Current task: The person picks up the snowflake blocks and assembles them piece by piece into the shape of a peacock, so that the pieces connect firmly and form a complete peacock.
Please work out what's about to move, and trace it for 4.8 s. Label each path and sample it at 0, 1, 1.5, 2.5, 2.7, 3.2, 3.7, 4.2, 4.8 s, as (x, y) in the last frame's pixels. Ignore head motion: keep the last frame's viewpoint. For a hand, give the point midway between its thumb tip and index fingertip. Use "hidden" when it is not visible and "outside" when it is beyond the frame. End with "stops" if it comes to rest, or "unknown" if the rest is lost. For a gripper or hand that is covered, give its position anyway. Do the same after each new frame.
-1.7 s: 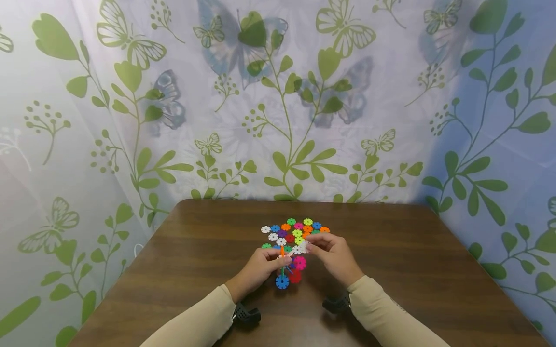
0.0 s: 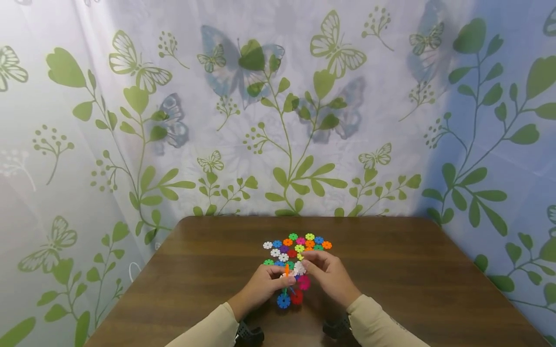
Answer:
white snowflake block: hidden hidden hidden hidden hidden (314, 281) (316, 276) (308, 258) (300, 259)
right hand: (305, 260) (325, 268) (325, 267) (307, 284) (305, 290) (309, 285) (314, 275) (312, 254) (305, 256)

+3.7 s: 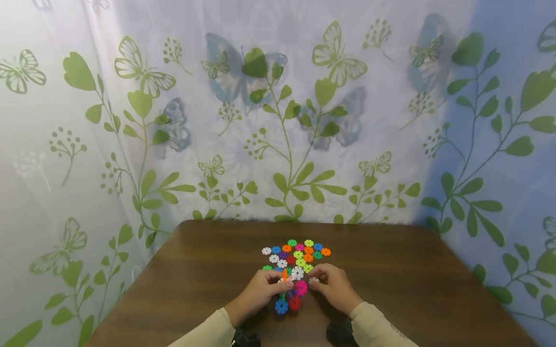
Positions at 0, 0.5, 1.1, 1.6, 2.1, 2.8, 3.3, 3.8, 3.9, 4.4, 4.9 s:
multicolored snowflake block assembly: (290, 290) (289, 289) (288, 289) (288, 291) (289, 292) (280, 266) (276, 260) stops
white snowflake block: (314, 281) (307, 263) (299, 264) (295, 267) (295, 271) (267, 250) (259, 253) (260, 254) (260, 254) (262, 258) (262, 261)
dark blue snowflake block: hidden hidden hidden hidden hidden (297, 289) (300, 291) (307, 289) (308, 288) (313, 269) (308, 268)
left hand: (294, 286) (296, 284) (296, 286) (298, 288) (299, 289) (283, 263) (279, 259) (280, 261) (280, 260) (284, 264) (285, 263)
right hand: (312, 281) (311, 260) (304, 261) (301, 265) (300, 268) (300, 279) (297, 294) (304, 290) (304, 289) (310, 270) (312, 264)

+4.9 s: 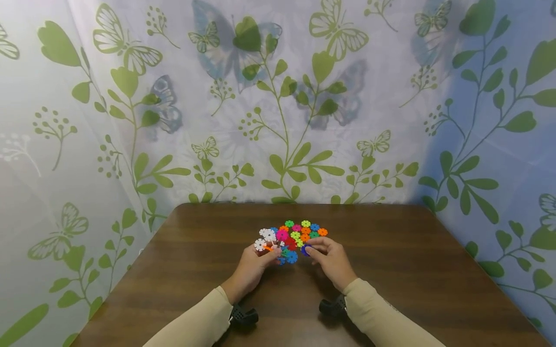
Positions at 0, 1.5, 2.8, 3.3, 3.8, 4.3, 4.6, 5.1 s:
multicolored snowflake block assembly: (277, 244) (276, 243) (277, 246) (269, 235) (265, 236) (266, 236) (269, 237) (276, 241)
white snowflake block: (260, 245) (256, 244) (256, 245) (247, 240) (246, 235) (247, 237) (250, 237) (256, 240)
dark blue snowflake block: (306, 251) (295, 249) (294, 252) (288, 240) (288, 244) (287, 247) (287, 249) (294, 253)
light blue snowflake block: hidden (280, 260) (280, 260) (280, 260) (280, 262) (298, 270) (300, 260) (300, 248)
left hand: (283, 246) (280, 244) (281, 247) (271, 237) (268, 236) (271, 238) (274, 238) (279, 243)
right hand: (310, 247) (306, 250) (303, 253) (304, 246) (287, 273) (297, 271) (301, 262) (304, 247)

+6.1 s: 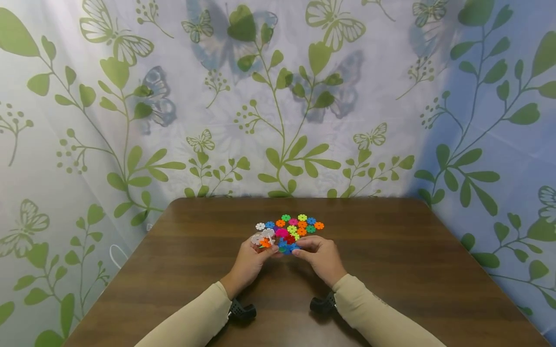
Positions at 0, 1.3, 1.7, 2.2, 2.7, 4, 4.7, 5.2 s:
multicolored snowflake block assembly: (277, 240) (269, 235) (269, 237) (269, 239) (269, 242) (268, 247) (264, 244) (266, 242)
white snowflake block: (257, 238) (249, 232) (248, 234) (247, 243) stops
dark blue snowflake block: hidden (290, 248) (287, 251) (288, 253) (287, 257) (280, 267) (279, 261) (280, 257)
lime yellow snowflake block: hidden (301, 254) (302, 252) (294, 238) (289, 243) (283, 252) (281, 246) (282, 245)
right hand: (298, 248) (306, 259) (305, 255) (301, 241) (296, 244) (286, 255) (305, 241) (322, 232)

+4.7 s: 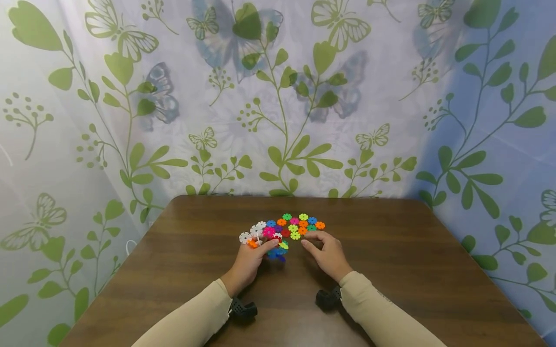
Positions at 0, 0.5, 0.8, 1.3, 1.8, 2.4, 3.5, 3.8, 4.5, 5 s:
orange snowflake block: (320, 226) (320, 226) (319, 225) (318, 234) (293, 241) (288, 247) (285, 240) stops
right hand: (307, 240) (323, 231) (324, 225) (320, 236) (298, 244) (293, 249) (306, 235) (315, 230) (317, 223) (317, 230)

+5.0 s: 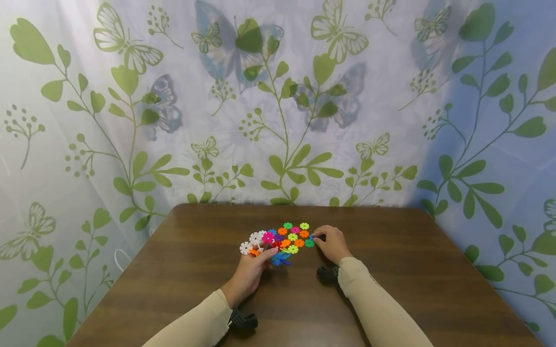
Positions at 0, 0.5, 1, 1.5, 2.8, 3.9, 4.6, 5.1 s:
white snowflake block: (246, 248) (246, 249) (246, 249) (246, 249) (248, 251) (250, 250) (251, 247) (256, 239)
light blue snowflake block: (313, 236) (312, 239) (310, 235) (291, 240) (284, 251) (283, 239) (285, 241) (288, 245)
right hand: (317, 238) (318, 242) (312, 237) (294, 241) (285, 253) (319, 230) (311, 251) (306, 245)

